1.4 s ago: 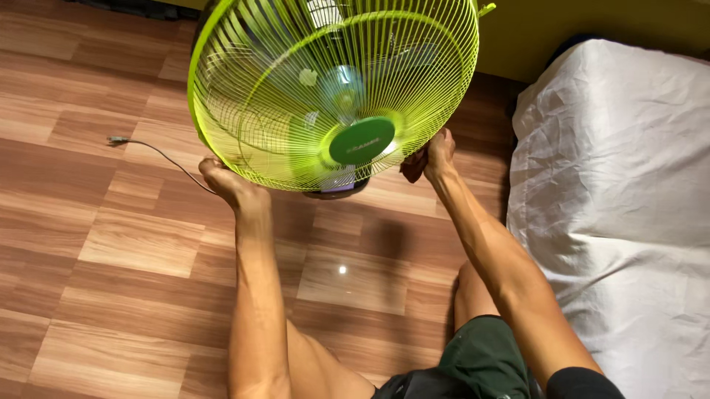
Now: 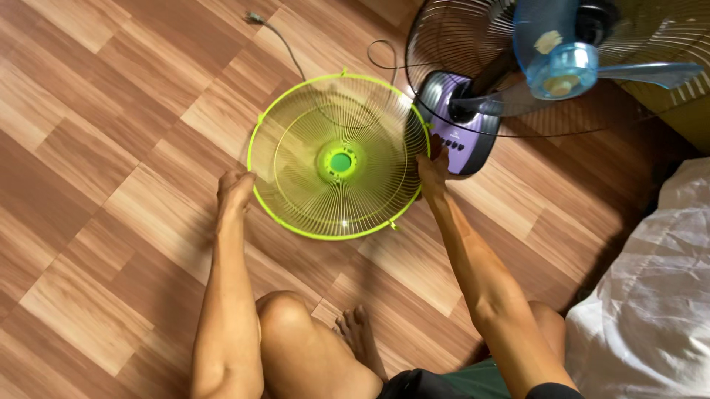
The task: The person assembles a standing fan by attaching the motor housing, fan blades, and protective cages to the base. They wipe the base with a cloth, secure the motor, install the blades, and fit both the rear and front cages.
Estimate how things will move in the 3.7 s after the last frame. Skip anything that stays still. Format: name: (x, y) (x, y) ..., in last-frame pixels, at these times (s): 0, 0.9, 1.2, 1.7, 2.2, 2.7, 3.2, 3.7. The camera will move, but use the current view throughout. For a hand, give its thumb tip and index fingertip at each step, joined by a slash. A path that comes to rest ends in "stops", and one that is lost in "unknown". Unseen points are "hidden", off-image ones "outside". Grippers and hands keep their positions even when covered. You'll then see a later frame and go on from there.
lime green fan cage: (339, 157) (321, 144) stops
brown cloth: (437, 147) (431, 184) (449, 204) stops
translucent blue fan blade: (561, 67) (561, 67) (561, 67) (561, 67) (554, 68) (541, 78) stops
left hand: (254, 173)/(249, 175) (376, 131)/(368, 118) (438, 118)/(426, 72) (482, 104)/(459, 42) (520, 70)/(527, 57) (516, 86)/(522, 74) (509, 88)/(513, 71) (512, 91)/(517, 74)
right hand: (419, 155)/(433, 145) (447, 178)/(453, 171) (506, 154)/(495, 156) (537, 86)/(541, 108) (547, 88)/(552, 100) (565, 91)/(521, 113) (565, 96)/(523, 117) (564, 103)/(549, 118)

